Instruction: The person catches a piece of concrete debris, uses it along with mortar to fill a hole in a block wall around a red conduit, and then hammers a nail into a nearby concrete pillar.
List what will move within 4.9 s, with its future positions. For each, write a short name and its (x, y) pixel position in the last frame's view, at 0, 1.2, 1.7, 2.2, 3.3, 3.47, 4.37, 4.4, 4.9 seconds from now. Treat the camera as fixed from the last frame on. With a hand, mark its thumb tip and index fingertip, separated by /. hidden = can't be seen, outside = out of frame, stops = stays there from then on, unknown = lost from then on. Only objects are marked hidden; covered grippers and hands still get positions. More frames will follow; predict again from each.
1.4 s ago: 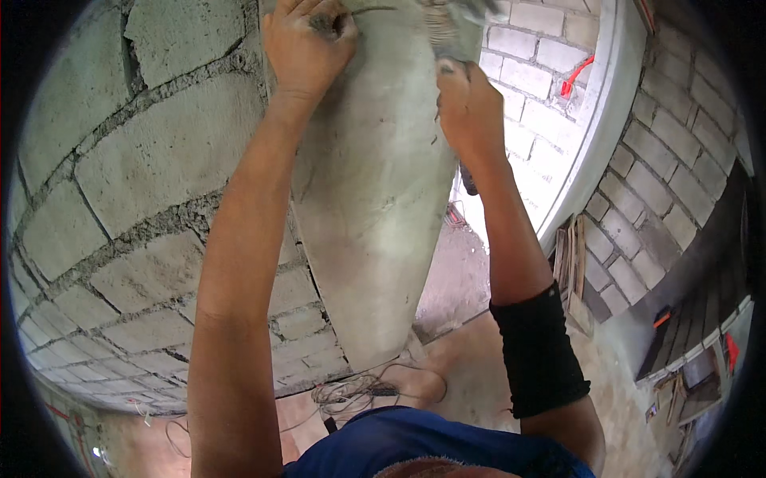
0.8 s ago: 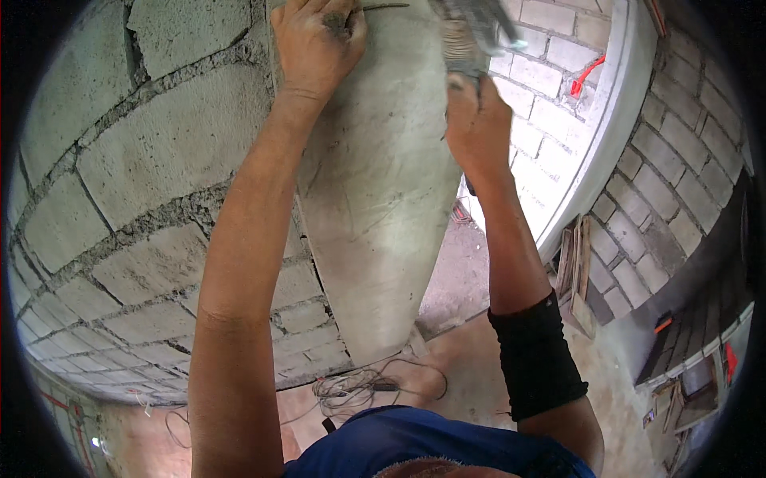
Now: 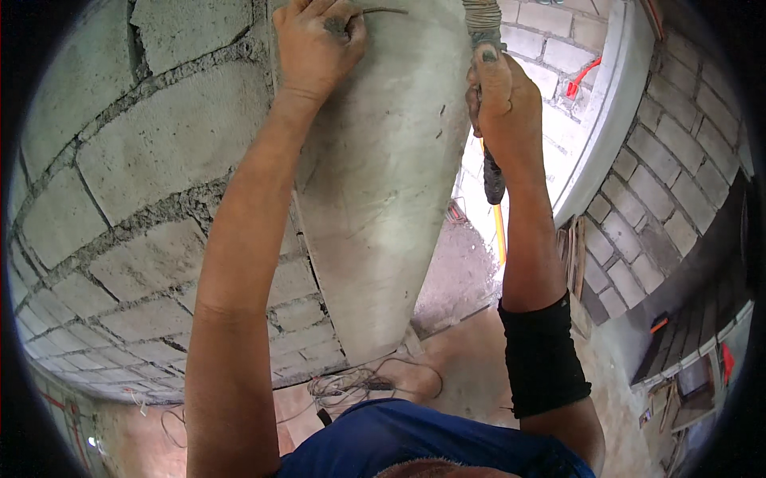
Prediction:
claw hammer with wrapped handle: (486, 50) (466, 79) (463, 86) (453, 81) (447, 81) (451, 85) (430, 86) (434, 84) (458, 117)
long bent nail: (376, 10) (380, 16) (380, 18) (380, 20) (378, 19) (382, 23) (374, 24) (374, 26) (381, 27)
left hand: (357, 17)/(357, 9) (360, 27)/(360, 17) (355, 38)/(367, 24) (358, 41)/(366, 30) (355, 49)/(372, 32) (353, 57)/(372, 34) (354, 59)/(369, 38) (353, 58)/(367, 38) (341, 62)/(350, 42)
right hand: (481, 50)/(470, 82) (454, 85)/(453, 103) (448, 90)/(449, 112) (449, 85)/(446, 118) (440, 88)/(443, 118) (446, 90)/(447, 119) (425, 99)/(437, 105) (423, 92)/(435, 102) (444, 132)/(449, 143)

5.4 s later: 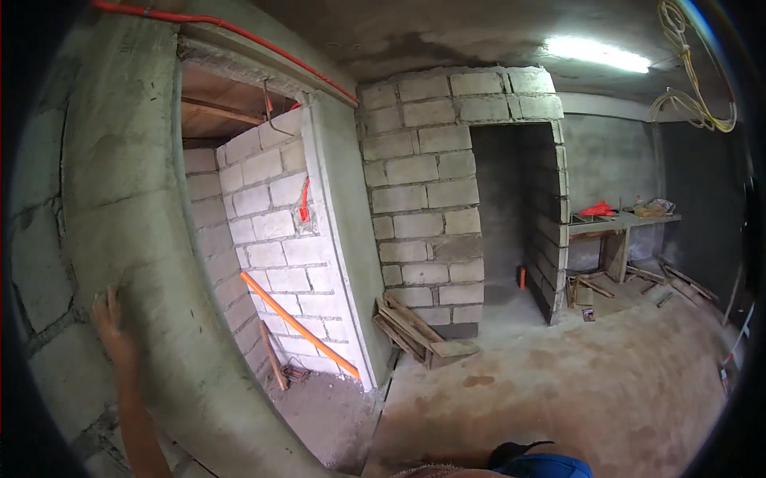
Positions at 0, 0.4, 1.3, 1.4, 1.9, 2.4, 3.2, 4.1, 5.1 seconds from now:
claw hammer with wrapped handle: (309, 465) outside outside outside hidden hidden hidden hidden hidden
long bent nail: (209, 463) outside hidden hidden hidden hidden hidden hidden hidden
left hand: (121, 311)/(110, 293) outside unknown
right hand: (408, 460)/(414, 457) (420, 473)/(424, 468) outside outside unknown

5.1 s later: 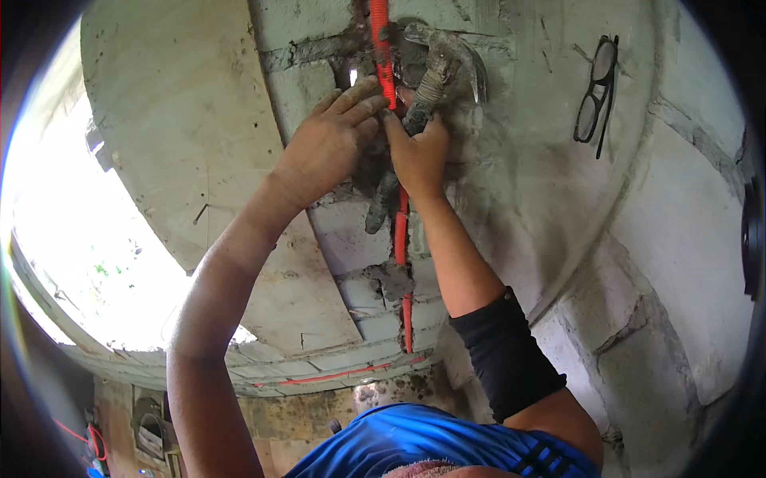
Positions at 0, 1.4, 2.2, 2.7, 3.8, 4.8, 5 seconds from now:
claw hammer with wrapped handle: (415, 119) (406, 116) (407, 116) (404, 118) (409, 119) (420, 127) (447, 122)
left hand: (362, 133)/(371, 119) (371, 39)/(375, 24) (387, 33)/(383, 25) (387, 30)/(373, 33) (386, 26)/(378, 14) (389, 24)/(387, 15) (387, 22)/(384, 11)
right hand: (387, 111)/(400, 102) (377, 114)/(396, 99) (379, 111)/(401, 94) (379, 114)/(398, 98) (377, 120)/(397, 102) (391, 131)/(405, 111) (412, 119)/(433, 104)

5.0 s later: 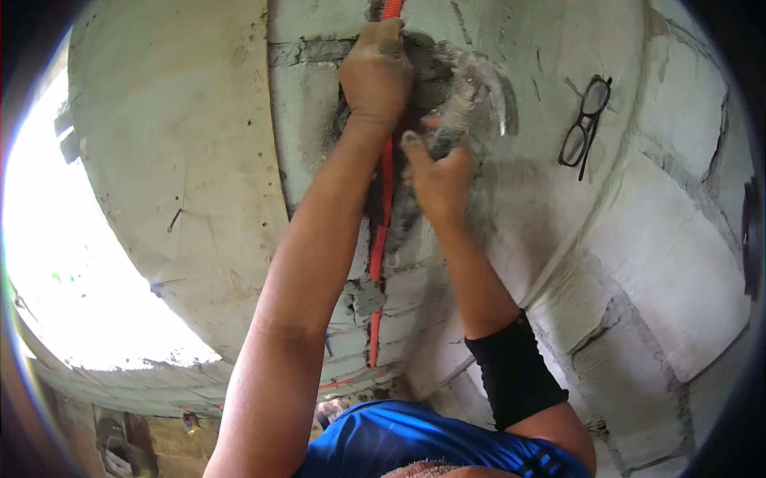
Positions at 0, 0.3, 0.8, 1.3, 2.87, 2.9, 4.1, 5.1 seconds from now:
claw hammer with wrapped handle: (443, 140) (484, 109) (466, 81) (476, 77) (468, 60) (470, 59) (401, 146) (407, 138)
left hand: (398, 35)/(399, 23) (403, 36)/(388, 15) (402, 36)/(375, 9) (403, 38)/(380, 26) (403, 42)/(382, 30) (403, 40)/(382, 28) (384, 53)/(377, 26) (377, 108)/(371, 85)
right hand: (411, 134)/(429, 121) (469, 98)/(477, 107) (443, 80)/(470, 97) (446, 71)/(468, 85) (447, 68)/(482, 77) (450, 69)/(486, 78) (377, 139)/(394, 141) (382, 131)/(395, 125)

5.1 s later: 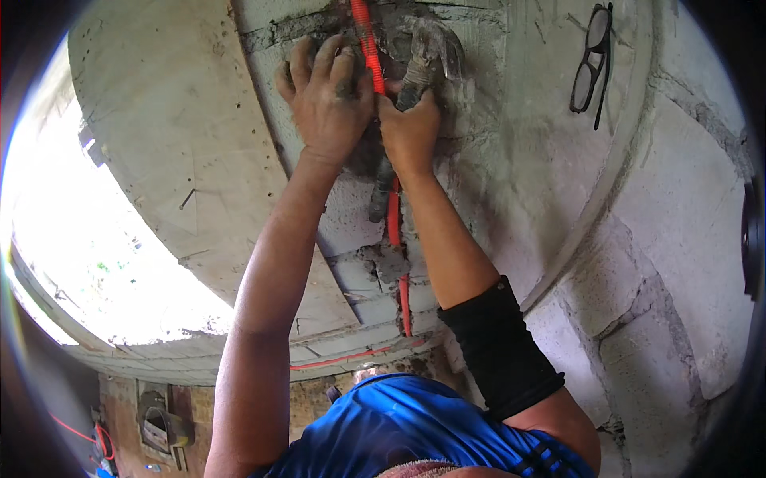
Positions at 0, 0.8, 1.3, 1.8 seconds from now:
claw hammer with wrapped handle: (408, 98) (420, 104) (416, 113) (415, 113)
left hand: (365, 72)/(352, 50) (369, 83)/(357, 39) (371, 80)/(356, 39) (379, 85)/(355, 38)
right hand: (380, 94)/(394, 87) (390, 91)/(401, 86) (392, 90)/(400, 99) (406, 94)/(403, 100)

